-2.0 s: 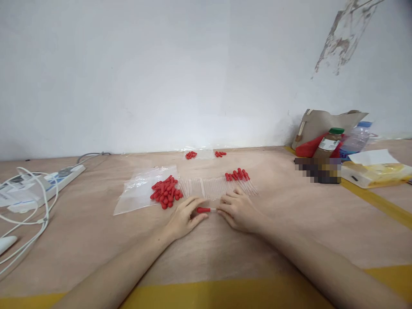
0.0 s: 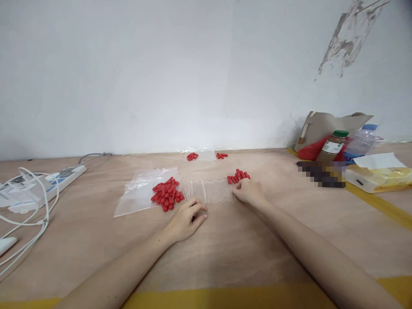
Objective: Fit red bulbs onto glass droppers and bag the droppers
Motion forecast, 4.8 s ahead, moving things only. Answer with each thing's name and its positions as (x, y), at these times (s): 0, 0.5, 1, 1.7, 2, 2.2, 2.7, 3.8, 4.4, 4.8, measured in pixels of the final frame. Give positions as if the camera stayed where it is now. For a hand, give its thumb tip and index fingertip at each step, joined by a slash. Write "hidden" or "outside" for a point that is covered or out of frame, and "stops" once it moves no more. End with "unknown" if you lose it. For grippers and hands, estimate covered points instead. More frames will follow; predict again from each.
red rubber bulb: hidden hidden (170, 178) (198, 201) (199, 205) (199, 206) (203, 214) (231, 170) (235, 176) hidden
clear glass dropper tube: hidden hidden (220, 195) (218, 200) (213, 204) (212, 206) (215, 212) (241, 181) hidden hidden
left hand: (206, 215)/(209, 213) (190, 195)/(189, 199) (175, 178)/(172, 179) (200, 206)/(202, 201) (203, 208)/(204, 206) (204, 209)/(206, 207) (206, 216)/(209, 216) (202, 215)/(203, 197) (202, 216)/(207, 206) (202, 216)/(207, 210)
right hand: (236, 189)/(238, 193) (236, 184)/(237, 187) (231, 201)/(222, 197) (226, 203)/(220, 203) (221, 207)/(217, 208) (221, 207)/(216, 208) (223, 211)/(219, 213) (243, 184)/(241, 187) (240, 185)/(238, 186) (234, 187)/(232, 189)

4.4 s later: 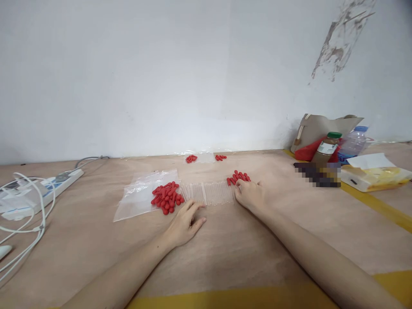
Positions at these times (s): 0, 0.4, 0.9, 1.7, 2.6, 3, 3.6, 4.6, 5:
red rubber bulb: hidden hidden hidden (165, 192) (207, 220) (206, 216) (203, 207) (204, 218) (206, 217)
clear glass dropper tube: hidden hidden hidden (225, 192) (228, 193) (224, 198) (216, 207) (216, 217) (215, 218)
left hand: (203, 218)/(208, 208) (203, 218)/(208, 212) (204, 218)/(207, 214) (170, 190)/(170, 188) (203, 216)/(207, 216) (208, 215)/(211, 217) (205, 210)/(207, 210) (210, 221)/(213, 220) (207, 219)/(213, 213)
right hand: (239, 186)/(238, 188) (233, 189)/(232, 191) (233, 190)/(235, 193) (234, 198)/(226, 194) (235, 199)/(227, 194) (231, 202)/(226, 201) (224, 209)/(217, 208) (221, 217)/(219, 224) (220, 219)/(221, 223)

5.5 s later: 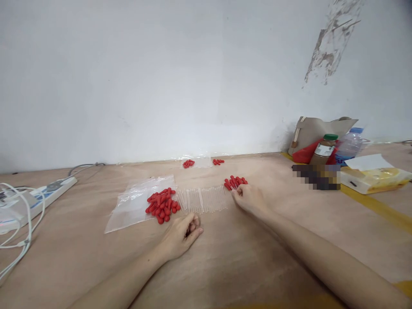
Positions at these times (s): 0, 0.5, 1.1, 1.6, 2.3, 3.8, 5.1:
red rubber bulb: hidden hidden hidden hidden (171, 206) (199, 226) (232, 175)
clear glass dropper tube: hidden hidden hidden (224, 197) (227, 197) (211, 224) (241, 183)
left hand: (200, 229)/(198, 231) (200, 229)/(201, 228) (200, 229)/(200, 233) (193, 218)/(190, 220) (180, 205)/(176, 209) (203, 229)/(205, 229) (197, 227)/(199, 229)
right hand: (235, 191)/(239, 198) (230, 188)/(235, 194) (225, 192)/(230, 196) (225, 191)/(227, 193) (231, 204)/(226, 199) (219, 222)/(212, 225) (237, 185)/(240, 192)

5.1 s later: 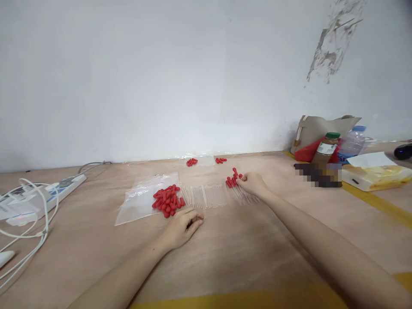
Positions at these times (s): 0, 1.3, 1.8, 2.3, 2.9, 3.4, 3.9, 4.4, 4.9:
red rubber bulb: hidden (180, 203) (179, 204) (205, 220) (203, 210) (204, 218) (204, 227) (206, 219) (237, 180)
clear glass dropper tube: hidden (226, 182) (232, 197) (227, 203) (218, 210) (217, 218) (217, 224) (216, 220) (245, 189)
left hand: (201, 220)/(204, 223) (185, 203)/(181, 204) (184, 202)/(181, 205) (199, 219)/(203, 219) (205, 212)/(209, 213) (208, 219)/(211, 218) (211, 227)/(213, 228) (206, 219)/(212, 213) (205, 222)/(209, 223)
right hand: (239, 182)/(242, 188) (228, 183)/(231, 188) (235, 198)/(230, 195) (234, 207)/(229, 208) (225, 214)/(223, 217) (224, 218)/(219, 222) (224, 221)/(219, 225) (221, 221)/(221, 226) (242, 185)/(245, 193)

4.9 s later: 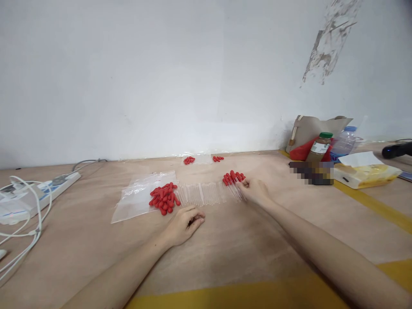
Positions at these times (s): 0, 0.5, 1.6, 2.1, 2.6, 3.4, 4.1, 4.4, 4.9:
red rubber bulb: hidden hidden (177, 202) (176, 199) (197, 207) (197, 209) (200, 218) (199, 220) (201, 213)
clear glass dropper tube: hidden hidden hidden (221, 186) (220, 185) (210, 209) (211, 215) (212, 218) (209, 215)
left hand: (202, 218)/(205, 220) (201, 219)/(205, 220) (197, 213)/(199, 214) (180, 202)/(181, 202) (199, 212)/(195, 211) (201, 213)/(202, 209) (204, 219)/(205, 221) (204, 220)/(206, 222) (201, 216)/(206, 214)
right hand: (238, 183)/(241, 191) (231, 183)/(235, 193) (223, 189)/(226, 196) (223, 187)/(225, 193) (223, 188)/(219, 189) (219, 213)/(216, 214) (221, 213)/(218, 217) (218, 215)/(220, 223) (214, 217)/(215, 225)

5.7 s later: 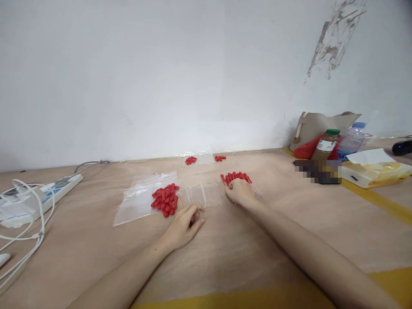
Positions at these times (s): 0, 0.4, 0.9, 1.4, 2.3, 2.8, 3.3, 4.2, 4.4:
red rubber bulb: hidden hidden hidden (171, 203) (202, 213) (205, 218) (204, 214) (203, 223) (204, 226)
clear glass dropper tube: hidden hidden hidden (221, 192) (231, 195) (222, 206) (218, 214) (216, 219) (216, 223)
left hand: (202, 220)/(205, 212) (202, 219)/(206, 213) (203, 220)/(206, 217) (179, 204)/(175, 204) (197, 216)/(200, 213) (207, 218)/(209, 220) (206, 217)/(209, 214) (209, 223)/(212, 226) (210, 227)/(213, 229)
right hand: (229, 188)/(231, 195) (224, 185)/(229, 192) (225, 189)/(226, 191) (223, 187)/(227, 193) (238, 197)/(233, 197) (229, 209)/(227, 211) (226, 216)/(223, 218) (223, 218)/(220, 223) (222, 221)/(221, 227)

